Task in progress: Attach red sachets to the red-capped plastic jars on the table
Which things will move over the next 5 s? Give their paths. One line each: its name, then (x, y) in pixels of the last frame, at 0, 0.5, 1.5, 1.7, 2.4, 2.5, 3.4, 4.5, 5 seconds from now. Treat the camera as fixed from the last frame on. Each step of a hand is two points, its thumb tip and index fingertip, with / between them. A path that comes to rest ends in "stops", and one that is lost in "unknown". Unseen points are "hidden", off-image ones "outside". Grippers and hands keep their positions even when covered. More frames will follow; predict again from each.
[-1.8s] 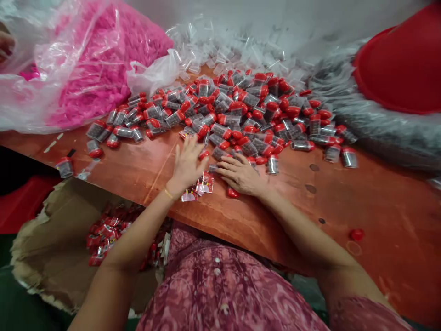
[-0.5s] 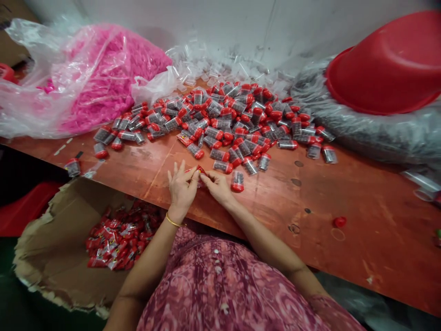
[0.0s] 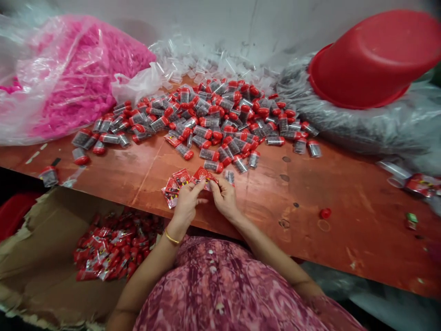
red-capped plastic jar: (229, 177) (227, 183) (231, 201) (233, 202) (229, 195) (225, 191) (215, 186) (132, 177) (132, 177)
red-capped plastic jar: (213, 166) (213, 166) (213, 166) (213, 166) (213, 166) (213, 166) (213, 166) (216, 180) (223, 176)
red printed sachet: (205, 177) (214, 177) (221, 182) (221, 183) (218, 178) (216, 176) (211, 180) (132, 177) (132, 177)
left hand: (211, 180)/(205, 187) (214, 173)/(210, 180) (222, 178)/(218, 188) (223, 179)/(217, 190) (228, 185)/(221, 186) (226, 184)/(222, 187) (223, 186)/(222, 191) (186, 182)/(187, 181) (193, 184)/(192, 181)
right hand: (210, 181)/(208, 192) (232, 183)/(227, 177) (238, 199)/(239, 211) (238, 200)/(240, 212) (233, 194)/(229, 202) (229, 193)/(224, 199) (219, 194)/(222, 195) (217, 187)/(213, 179) (200, 185)/(197, 183)

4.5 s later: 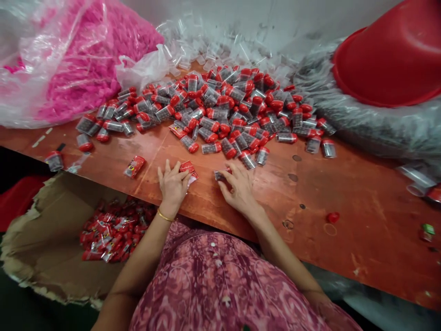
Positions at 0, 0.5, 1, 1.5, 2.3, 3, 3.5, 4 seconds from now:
red-capped plastic jar: (220, 176) (228, 172) (228, 172) (228, 172) (222, 172) (229, 179) (227, 197) (225, 191)
red printed sachet: (188, 171) (196, 177) (198, 171) (204, 165) (202, 177) (201, 174) (210, 174) (214, 178)
left hand: (189, 175)/(190, 174) (196, 178)/(195, 174) (194, 168)/(196, 166) (208, 171)/(204, 176) (205, 171)/(199, 175) (202, 167)/(198, 172) (212, 170)/(207, 177) (218, 175)/(212, 178)
right hand: (221, 182)/(217, 173) (203, 179)/(201, 177) (196, 171)/(198, 171) (210, 168)/(208, 173) (212, 173)/(215, 172) (227, 186)/(231, 175) (235, 201)/(229, 203) (231, 194)/(223, 193)

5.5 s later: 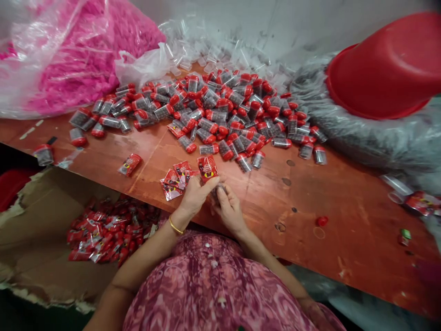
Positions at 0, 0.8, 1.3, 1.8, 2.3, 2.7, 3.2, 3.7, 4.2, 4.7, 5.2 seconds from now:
red-capped plastic jar: (213, 187) (207, 179) (199, 178) (158, 168) (122, 159) stops
red-capped plastic jar: (243, 163) (243, 163) (243, 163) (233, 166) (230, 176) stops
red printed sachet: (207, 169) (204, 172) (198, 177) (157, 168) (122, 159) stops
red printed sachet: hidden hidden hidden (194, 180) (197, 178) (201, 175) (200, 173) (208, 165) (215, 164) (208, 171) (205, 172)
left hand: (222, 178)/(222, 178) (215, 178)/(214, 182) (212, 187)/(212, 194) unknown
right hand: (217, 188)/(212, 193) (209, 196)/(215, 184) (209, 194)/(206, 180) (224, 170)/(232, 155) (225, 185)/(227, 174) (208, 180)/(208, 174) (208, 176)/(206, 173) (210, 164)/(211, 179) (217, 162)/(220, 176) (208, 172)/(208, 185) (232, 180)/(238, 173)

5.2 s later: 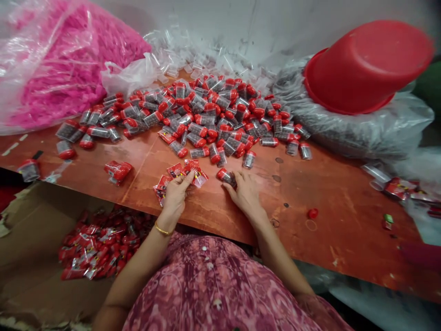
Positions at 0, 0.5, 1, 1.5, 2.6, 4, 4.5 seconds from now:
red-capped plastic jar: (226, 177) (224, 188) (217, 197) (215, 203) (206, 191) (198, 187) (196, 183)
left hand: (199, 170)/(194, 177) (199, 170)/(195, 179) (197, 174)/(196, 183) (201, 173)/(197, 187) (207, 181)/(203, 183) (209, 184)/(212, 184) (210, 189)/(210, 194)
right hand: (225, 182)/(231, 174) (225, 195)/(226, 184) (219, 204)/(217, 191) (217, 211)/(215, 197) (206, 196)/(207, 182) (202, 196)/(204, 199) (203, 195)/(203, 196)

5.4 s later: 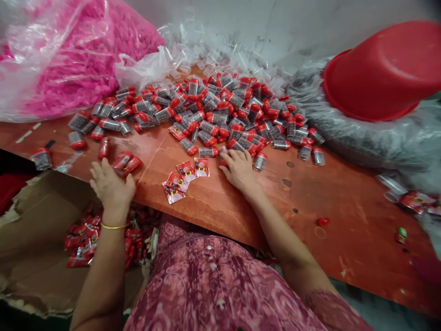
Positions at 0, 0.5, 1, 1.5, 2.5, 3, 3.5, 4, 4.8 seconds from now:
red-capped plastic jar: (224, 153) (227, 172) (228, 172) (229, 172) (229, 175) (227, 194) (222, 189) (219, 187) (217, 186)
red-capped plastic jar: (240, 168) (245, 175) (249, 179) stops
red printed sachet: (201, 166) (203, 166) (212, 166) (208, 176) (200, 178) (207, 181) (202, 177) (204, 169) (212, 167)
left hand: (130, 173)/(108, 157) (202, 170)/(204, 170) (204, 168)/(208, 167) (211, 175)/(207, 176) (201, 171)/(198, 180) (212, 176)/(206, 184) (216, 182)/(209, 180) (216, 176)/(213, 181) (215, 181)/(213, 194)
right hand: (222, 165)/(221, 153) (222, 182)/(222, 176) (209, 167)/(206, 169) (211, 179)/(210, 189) (234, 180)/(230, 181) (236, 192)/(231, 195) (228, 191)/(223, 192) (221, 189)/(216, 191) (219, 194)/(214, 202)

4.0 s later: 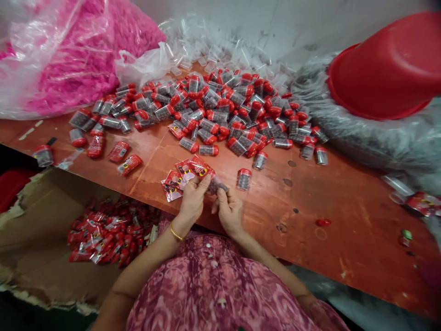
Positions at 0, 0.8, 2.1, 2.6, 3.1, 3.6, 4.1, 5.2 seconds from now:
red-capped plastic jar: (216, 186) (215, 185) (209, 176) (221, 183) (221, 185) (219, 184) (221, 185) (221, 188)
red printed sachet: (201, 168) (210, 164) (205, 170) (220, 183) (220, 185) (218, 183) (220, 185) (221, 188)
left hand: (214, 175)/(211, 180) (213, 180)/(212, 193) (221, 184)/(219, 178) (222, 191)/(220, 178) (217, 190)/(218, 184) (217, 190)/(217, 184) (214, 191)/(216, 183) (213, 194)/(218, 185)
right hand: (219, 188)/(215, 190) (217, 193)/(212, 201) (213, 192)/(208, 194) (226, 190)/(221, 183) (225, 190)/(218, 187) (227, 187)/(223, 190) (220, 193)/(220, 181) (215, 194)/(211, 190)

